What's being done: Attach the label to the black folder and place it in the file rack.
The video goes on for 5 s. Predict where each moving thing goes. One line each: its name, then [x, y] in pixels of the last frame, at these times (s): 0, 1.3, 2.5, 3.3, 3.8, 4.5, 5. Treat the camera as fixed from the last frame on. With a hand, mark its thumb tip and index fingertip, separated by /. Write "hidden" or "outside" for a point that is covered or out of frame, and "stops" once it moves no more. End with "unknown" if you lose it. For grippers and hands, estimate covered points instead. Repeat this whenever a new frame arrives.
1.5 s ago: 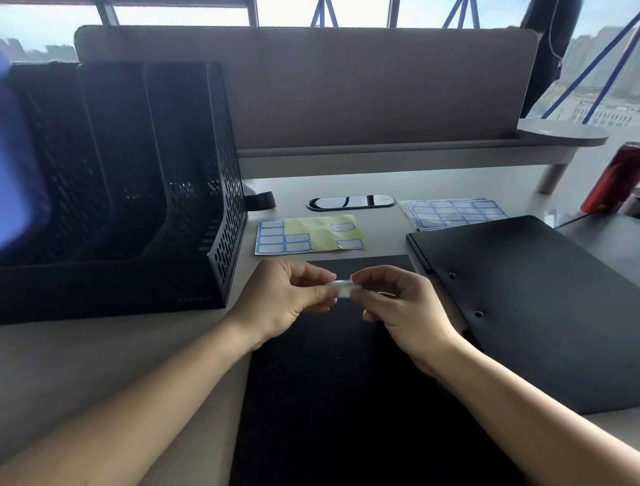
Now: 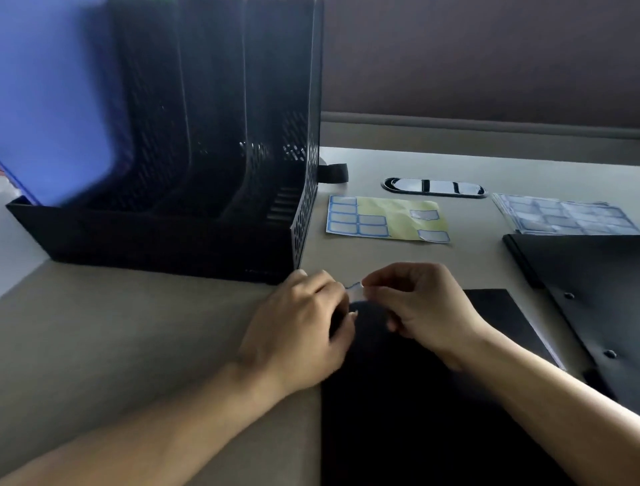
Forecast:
left hand: [351, 312]/[336, 317] [333, 324]/[327, 322] [334, 330]/[340, 319] [358, 340]/[354, 311] [356, 342]/[350, 314] stops
right hand: [365, 288]/[362, 292] [365, 293]/[360, 296] [368, 292]/[361, 296] [374, 294]/[380, 269] [376, 294]/[380, 272] [377, 288]/[379, 274] [390, 288]/[377, 288]

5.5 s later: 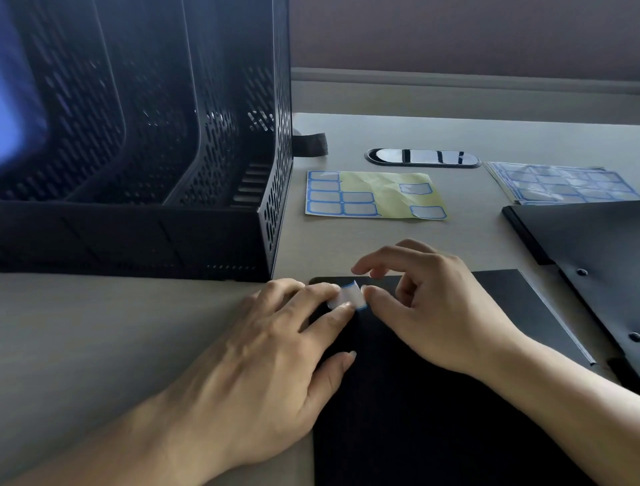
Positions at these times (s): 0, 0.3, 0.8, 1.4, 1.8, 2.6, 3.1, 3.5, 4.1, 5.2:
left hand: [349, 351]/[341, 310] [348, 350]/[344, 310] [346, 352]/[340, 309] [345, 352]/[331, 314] [356, 357]/[335, 314] [363, 370]/[347, 302] [363, 367]/[354, 306] [373, 381]/[357, 297] [379, 380]/[349, 302] [375, 390]/[336, 298]
right hand: [363, 287]/[350, 270] [364, 285]/[371, 295] [366, 290]/[374, 297] [379, 305]/[354, 302] [392, 323]/[350, 304] [393, 342]/[350, 297] [389, 347]/[335, 303] [364, 337]/[343, 306] [356, 354]/[349, 312] [368, 337]/[370, 325]

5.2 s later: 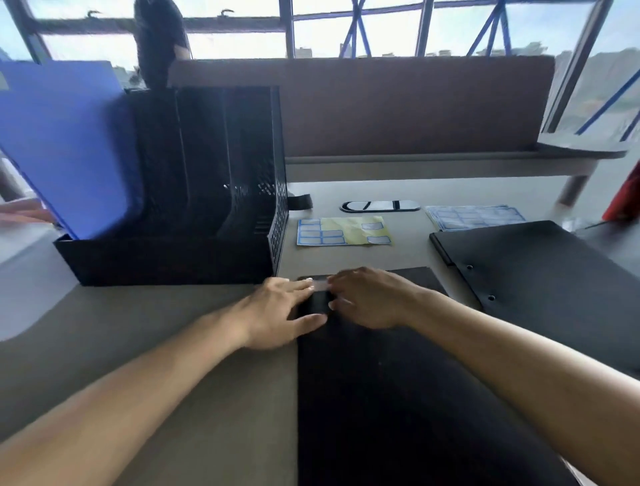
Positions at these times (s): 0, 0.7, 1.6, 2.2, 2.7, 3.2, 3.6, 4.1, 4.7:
white label with blue border: [321, 285] [321, 285] [231, 113] outside outside outside outside [61, 81] [49, 82]
black folder: [395, 366] [393, 356] [326, 234] [137, 149] outside [115, 97] [121, 101] [133, 142] [139, 163]
left hand: [330, 320]/[314, 287] [355, 394]/[355, 373] [255, 282]/[259, 271] [50, 135]/[44, 120] outside [86, 114]/[86, 96] [100, 127]/[99, 109] [129, 175]/[133, 172] [170, 262]/[178, 253]
right hand: [330, 303]/[335, 302] [439, 343]/[468, 332] [396, 199]/[404, 225] [207, 174]/[206, 119] outside [86, 97]/[105, 77] [88, 102]/[110, 89] [88, 144]/[107, 125] [248, 218]/[249, 227]

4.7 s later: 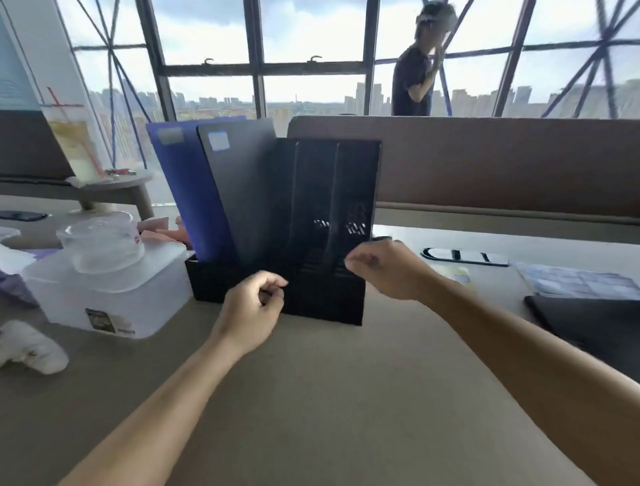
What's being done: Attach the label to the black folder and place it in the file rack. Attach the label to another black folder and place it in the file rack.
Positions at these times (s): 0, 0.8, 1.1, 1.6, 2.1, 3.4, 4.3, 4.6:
black folder: [595, 329] outside outside outside [540, 433] [480, 383] stops
yellow label sheet: [452, 274] [452, 274] [452, 274] [452, 274] [452, 274] [452, 274] [437, 279] [436, 280]
left hand: [278, 294]/[286, 287] [485, 352]/[481, 337] [478, 353]/[478, 339] [497, 361]/[477, 333] [477, 379]/[466, 340] [449, 312]/[432, 289] [458, 321]/[443, 300] [457, 320]/[442, 300]
right hand: [351, 263]/[350, 270] [600, 367]/[599, 343] [622, 345]/[598, 326] [631, 357]/outside [515, 363]/[518, 341] [461, 297]/[461, 296] [452, 291]/[464, 281] [461, 304]/[457, 274]

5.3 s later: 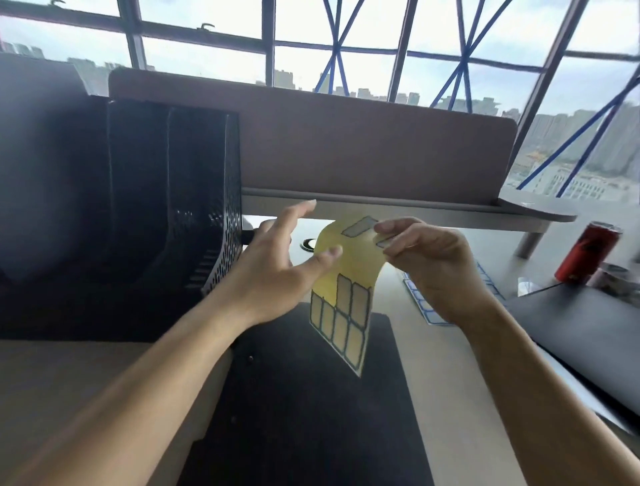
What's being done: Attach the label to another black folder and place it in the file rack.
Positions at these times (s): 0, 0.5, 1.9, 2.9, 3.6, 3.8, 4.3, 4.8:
yellow label sheet: [347, 286] [366, 337] [386, 317] [395, 363] [394, 323] [399, 321] [379, 348] [403, 404]
white label with blue border: [385, 241] [395, 241] [382, 230] [371, 238] [355, 226] [355, 219] [369, 252] [352, 294]
left hand: [342, 247]/[320, 196] [388, 291]/[376, 217] [383, 272]/[369, 225] [371, 262]/[373, 266] [344, 216]/[358, 225] [342, 217]/[355, 218] [358, 263]/[373, 245] [345, 290]/[356, 272]
right hand: [384, 257]/[386, 253] [425, 268]/[401, 228] [390, 242]/[382, 244] [390, 249]/[376, 215] [385, 247]/[379, 233] [387, 245]/[376, 226] [360, 273]/[349, 274] [374, 357]/[362, 344]

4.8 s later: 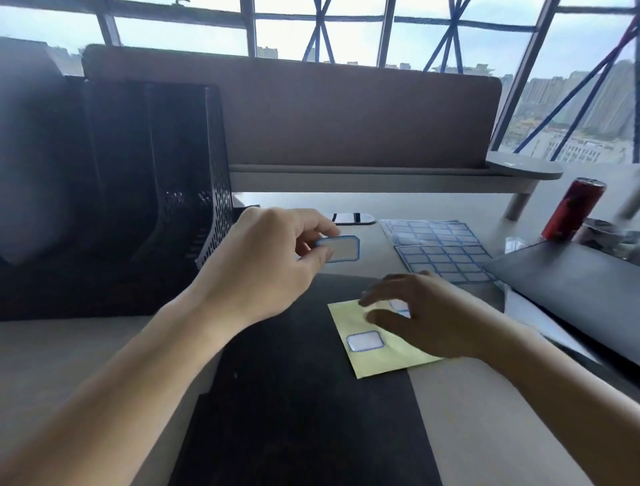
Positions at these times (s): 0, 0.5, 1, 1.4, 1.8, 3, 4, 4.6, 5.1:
black folder: [305, 396] [305, 396] [305, 373] [344, 394] [329, 393] [365, 358] [388, 321] [369, 370] [354, 368]
yellow label sheet: [385, 339] [352, 279] [322, 250] [335, 269] [315, 251] stops
white label with blue border: [338, 250] [305, 247] [274, 233] [279, 240] [280, 251] [282, 228] [276, 186] [289, 278] [268, 280]
left hand: [331, 247]/[341, 230] [316, 243]/[313, 228] [283, 229]/[278, 213] [291, 239]/[286, 223] [268, 245]/[281, 219] [288, 233]/[293, 233] [275, 183]/[275, 185] [285, 277]/[283, 281] [263, 276]/[266, 282]
right hand: [363, 311]/[354, 301] [300, 310]/[310, 277] [268, 277]/[281, 251] [281, 295]/[295, 271] [282, 270]/[291, 247] [347, 270]/[346, 252] [383, 161]/[361, 143] [425, 291]/[418, 283] [314, 257]/[323, 267]

